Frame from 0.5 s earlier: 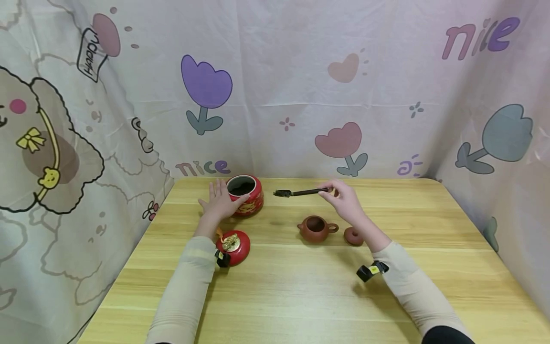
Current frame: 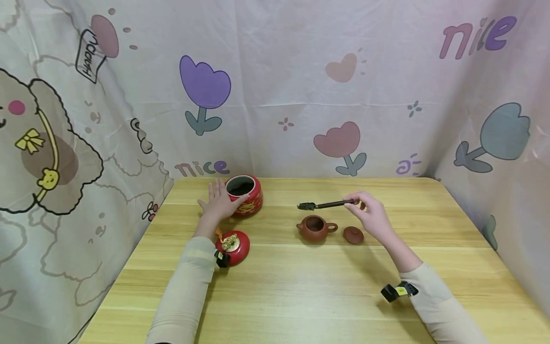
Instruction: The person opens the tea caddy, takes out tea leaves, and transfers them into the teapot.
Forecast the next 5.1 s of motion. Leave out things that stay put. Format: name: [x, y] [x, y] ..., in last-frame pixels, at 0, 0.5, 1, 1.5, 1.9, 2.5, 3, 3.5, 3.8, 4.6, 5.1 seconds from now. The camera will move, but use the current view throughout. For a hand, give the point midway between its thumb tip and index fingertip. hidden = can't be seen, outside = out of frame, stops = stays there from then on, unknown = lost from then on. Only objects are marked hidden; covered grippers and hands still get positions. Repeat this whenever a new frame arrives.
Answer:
dark wooden tea scoop: [328, 204] [339, 214] [338, 216] [335, 217] [334, 215] [331, 201] [314, 190] [293, 181] [283, 178] [257, 180] [254, 181]
right hand: [342, 203] [352, 211] [349, 215] [345, 216] [343, 215] [339, 202] [320, 190] [298, 179] [286, 175] [254, 175] [246, 179]

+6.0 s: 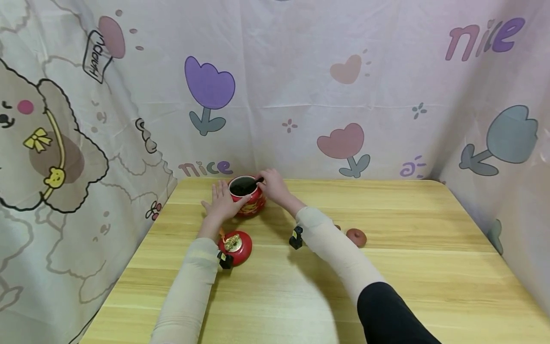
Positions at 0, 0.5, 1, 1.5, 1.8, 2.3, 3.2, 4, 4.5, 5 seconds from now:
dark wooden tea scoop: [257, 182] [260, 180] [261, 181] [263, 182] [267, 181] [276, 176] [308, 189] [337, 207] [344, 216] [342, 218]
right hand: [250, 182] [255, 180] [263, 178] [267, 177] [271, 176] [282, 173] [318, 186] [350, 205] [356, 215] [352, 216]

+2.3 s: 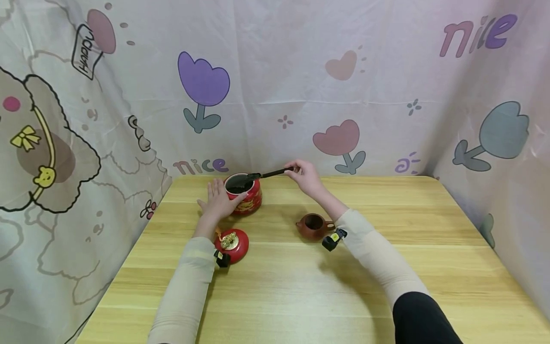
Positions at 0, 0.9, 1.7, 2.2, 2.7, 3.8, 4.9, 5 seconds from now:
dark wooden tea scoop: [272, 174] [304, 186] [333, 204] [340, 213] [338, 215] [352, 202] [385, 201] [386, 203]
right hand: [278, 170] [314, 184] [346, 202] [352, 211] [348, 213] [365, 202] [393, 206] [393, 208]

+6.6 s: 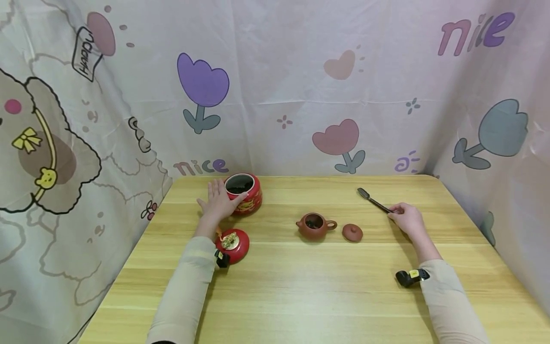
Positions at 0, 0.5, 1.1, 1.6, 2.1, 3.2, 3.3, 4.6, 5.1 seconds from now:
brown clay teapot lid: [352, 232] [352, 232] [352, 232] [352, 232] [352, 232] [352, 232] [352, 232] [346, 216] [327, 215]
left hand: [226, 186] [225, 185] [227, 184] [243, 182] [277, 191] [308, 220] stops
right hand: [388, 213] [394, 210] [403, 198] [396, 203] [368, 213] [348, 230] [349, 230] [341, 215] [323, 214]

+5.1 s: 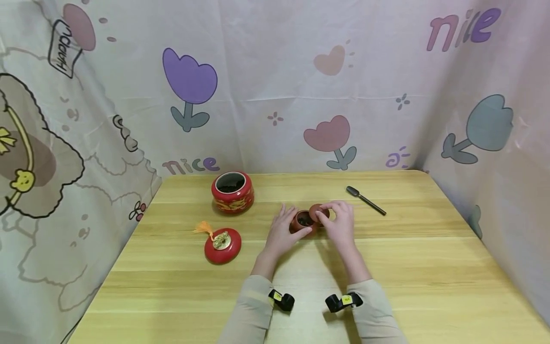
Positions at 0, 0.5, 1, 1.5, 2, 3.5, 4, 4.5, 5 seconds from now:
brown clay teapot lid: [319, 213] [308, 216] [305, 218] [305, 219] [303, 220] [303, 220] hidden hidden hidden
left hand: [300, 219] [299, 219] [299, 220] [299, 220] [298, 217] [243, 216] [219, 231] [213, 242] [212, 245]
right hand: [314, 211] [303, 213] [300, 217] [300, 217] [307, 213] [294, 195] [266, 193] [250, 191] [240, 188]

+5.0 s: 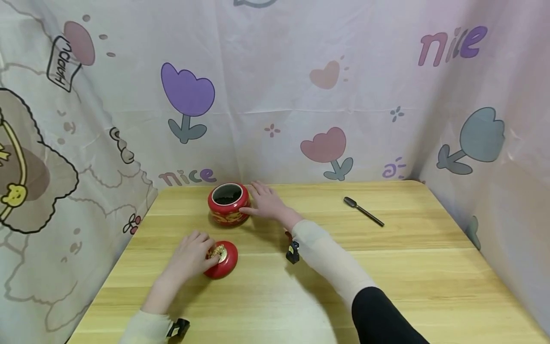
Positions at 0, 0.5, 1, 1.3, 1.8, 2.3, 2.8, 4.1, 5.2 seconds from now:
red tea caddy lid with gold tassel: [220, 258] [219, 258] [213, 254] [208, 248] [197, 232] [195, 220] [202, 209] [220, 187] [229, 194]
left hand: [208, 257] [208, 258] [201, 254] [195, 246] [184, 231] [180, 220] [189, 208] [208, 183] [217, 188]

